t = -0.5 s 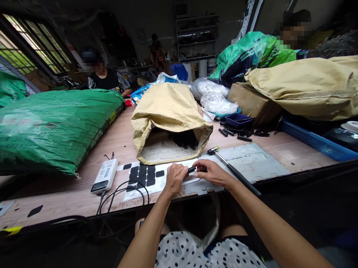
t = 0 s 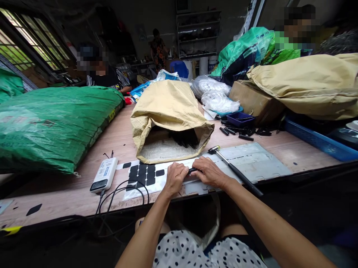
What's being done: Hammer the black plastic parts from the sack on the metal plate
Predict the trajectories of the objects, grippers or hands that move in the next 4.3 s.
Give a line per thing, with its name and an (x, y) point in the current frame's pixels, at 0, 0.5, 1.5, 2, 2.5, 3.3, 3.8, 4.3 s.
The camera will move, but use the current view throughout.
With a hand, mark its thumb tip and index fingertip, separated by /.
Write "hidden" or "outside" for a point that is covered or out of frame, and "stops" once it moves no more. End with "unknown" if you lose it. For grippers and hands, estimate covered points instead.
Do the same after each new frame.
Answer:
small hammer with black handle: (237, 171) (237, 171) (235, 169) (234, 167) (234, 167) (237, 166) (210, 188) (216, 184)
left hand: (188, 168)/(185, 177) (187, 166)/(186, 179) (197, 207)/(196, 204) (180, 143)/(181, 144) (167, 134)/(165, 135) (190, 173)/(189, 170) stops
right hand: (191, 174)/(195, 173) (199, 170)/(200, 167) (219, 152)/(221, 150) (219, 152)/(221, 151) (220, 152)/(220, 151) (228, 157)/(227, 158) (204, 181)/(195, 170) (210, 178)/(203, 167)

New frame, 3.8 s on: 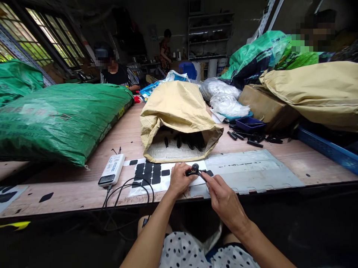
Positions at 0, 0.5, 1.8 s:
small hammer with black handle: (218, 192) (224, 189) (240, 170)
right hand: (211, 184)/(202, 172) (218, 182)/(211, 170) (198, 175)/(197, 172)

